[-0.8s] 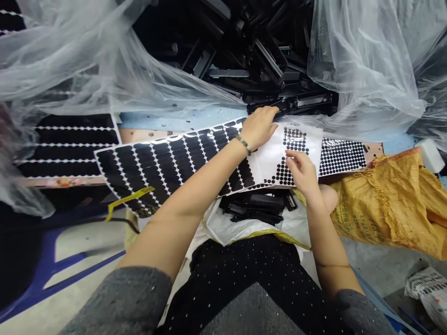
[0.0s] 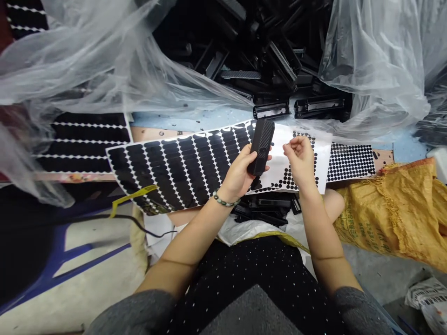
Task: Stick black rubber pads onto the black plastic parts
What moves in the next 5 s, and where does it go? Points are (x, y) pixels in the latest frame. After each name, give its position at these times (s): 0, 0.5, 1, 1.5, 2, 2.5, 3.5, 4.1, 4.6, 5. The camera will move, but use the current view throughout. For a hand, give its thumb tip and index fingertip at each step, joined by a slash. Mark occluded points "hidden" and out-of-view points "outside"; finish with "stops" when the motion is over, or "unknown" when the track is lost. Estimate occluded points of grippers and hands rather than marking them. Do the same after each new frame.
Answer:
black plastic part: (261, 147) (257, 146) (239, 134) (240, 151) (240, 154) (242, 156) hidden hidden hidden hidden
black plastic part: (272, 110) (272, 110) (272, 110) (272, 110) (272, 110) (272, 110) (264, 134) (258, 144) (248, 135) (238, 147)
left hand: (259, 150)/(261, 147) (259, 152)/(258, 149) (242, 135)/(240, 135) (253, 160)/(239, 140) (257, 166)/(240, 144) (258, 166)/(241, 149) (260, 129)/(260, 132) (258, 151)/(259, 144) (248, 132)/(247, 130) (251, 156)/(239, 132)
right hand: (281, 143)/(286, 145) (259, 149)/(262, 154) (258, 150)/(264, 153) (265, 151)/(267, 157) (264, 153)/(268, 160) (264, 155)/(282, 133) (290, 143)/(291, 143) (261, 146)/(264, 151) (257, 147)/(261, 151) (267, 145)/(271, 154)

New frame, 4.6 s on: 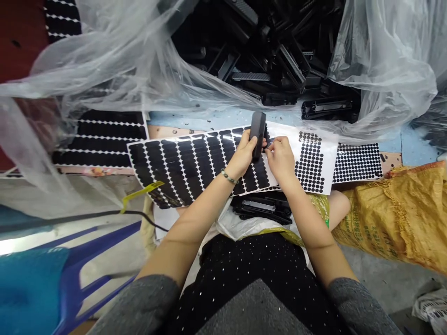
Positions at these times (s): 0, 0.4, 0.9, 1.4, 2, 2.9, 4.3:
black plastic part: (257, 136) (249, 147) (252, 153) (253, 155) hidden hidden hidden
black plastic part: (279, 98) (279, 98) (279, 98) (279, 98) (279, 99) (265, 148) (248, 138)
left hand: (257, 133)/(255, 131) (261, 156)/(250, 133) (268, 166)/(253, 143) (267, 167)/(251, 147) (274, 107)/(284, 97) (276, 154)/(265, 141) (260, 148)/(254, 129)
right hand: (265, 147)/(269, 151) (276, 146)/(280, 154) (275, 151)/(276, 157) (269, 156)/(288, 129) (304, 159)/(299, 156) (286, 143)/(288, 147) (279, 143)/(279, 149)

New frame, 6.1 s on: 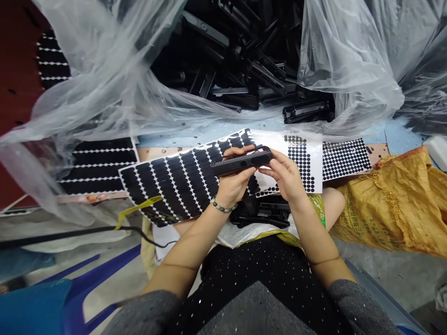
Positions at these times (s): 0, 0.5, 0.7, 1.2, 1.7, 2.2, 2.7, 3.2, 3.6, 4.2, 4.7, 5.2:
black plastic part: hidden hidden hidden (243, 103) (236, 156) (238, 163) (231, 152) (240, 147) (242, 158) (244, 158) (245, 168) (252, 171)
left hand: (257, 171)/(244, 155) (235, 111)/(240, 92) (234, 114)/(235, 94) (246, 103)/(234, 90) (245, 148)/(241, 147) (238, 161)/(240, 152) (233, 153)/(235, 146) (241, 140)/(244, 140) (243, 154)/(250, 148) (248, 166)/(251, 154) (252, 173)/(253, 161) (258, 173)/(260, 164)
right hand: (265, 159)/(260, 149) (281, 169)/(276, 166) (290, 161)/(287, 156) (291, 148)/(287, 148) (281, 142)/(282, 141) (242, 162)/(247, 164) (250, 153)/(259, 149) (251, 145)/(258, 149) (248, 148)/(255, 152) (251, 151)/(256, 152) (257, 154)/(254, 143) (271, 149)/(261, 147)

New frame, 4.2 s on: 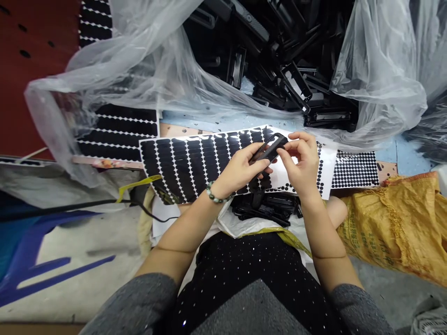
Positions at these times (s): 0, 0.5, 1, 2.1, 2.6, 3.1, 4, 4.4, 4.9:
black plastic part: (267, 153) (268, 163) (272, 167) hidden hidden hidden hidden hidden hidden
black plastic part: (296, 84) (296, 84) (296, 84) (301, 86) (278, 131) (271, 136) (259, 132) (262, 145) (266, 150)
left hand: (270, 162)/(272, 150) (274, 168)/(273, 157) (280, 170)/(279, 162) (292, 102)/(302, 96) (276, 136)/(281, 131) (272, 152)/(267, 137) (256, 137)/(256, 134) (257, 156)/(260, 145) (260, 164)/(265, 151)
right hand: (277, 148)/(279, 150) (284, 151)/(280, 140) (298, 149)/(283, 146) (301, 173)/(297, 167) (303, 148)/(305, 148) (287, 141)/(288, 144) (269, 140)/(272, 143) (284, 138)/(287, 147) (283, 142)/(286, 151)

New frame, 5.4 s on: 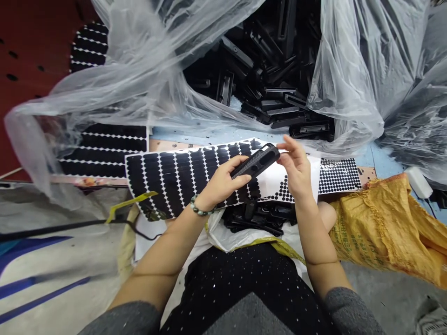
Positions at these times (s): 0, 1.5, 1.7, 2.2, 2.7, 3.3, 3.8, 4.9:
black plastic part: hidden (250, 163) (238, 143) (250, 154) (253, 159) (258, 169) hidden hidden
black plastic part: hidden (282, 130) (282, 130) (282, 130) (282, 130) (282, 130) (282, 131) (256, 150)
left hand: (250, 176)/(253, 163) (248, 170)/(249, 161) (243, 148)/(244, 141) (247, 152)/(253, 146) (253, 164)/(259, 156) (262, 171)/(264, 164) (278, 140)/(284, 136) (257, 156)/(256, 152)
right hand: (273, 153)/(276, 137) (252, 166)/(260, 167) (258, 148)/(264, 148) (265, 145)/(269, 153) (262, 152)/(266, 158) (269, 158)/(271, 144) (290, 165)/(287, 165) (256, 153)/(260, 158)

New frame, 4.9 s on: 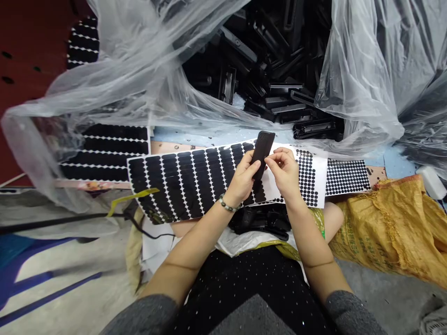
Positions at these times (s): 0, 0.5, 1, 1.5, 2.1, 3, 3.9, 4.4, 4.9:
black plastic part: (261, 154) (245, 153) (237, 144) (236, 167) (230, 177) (234, 178) (239, 184) (243, 182) (248, 183)
oblong black rubber pad: hidden hidden (264, 147) (269, 158) (242, 154) (241, 154) hidden hidden hidden
left hand: (262, 160)/(261, 155) (248, 158)/(247, 154) (242, 148)/(243, 143) (250, 181)/(249, 160) (253, 184)/(232, 165) (251, 184)/(234, 165) (253, 182)/(248, 178) (254, 186)/(251, 179) (255, 187)/(251, 181)
right hand: (262, 156)/(266, 160) (250, 153)/(261, 153) (263, 150)/(265, 154) (269, 159)/(273, 163) (256, 170)/(263, 177) (255, 175)/(264, 153) (259, 179)/(252, 177) (262, 175)/(276, 164) (264, 176)/(276, 160)

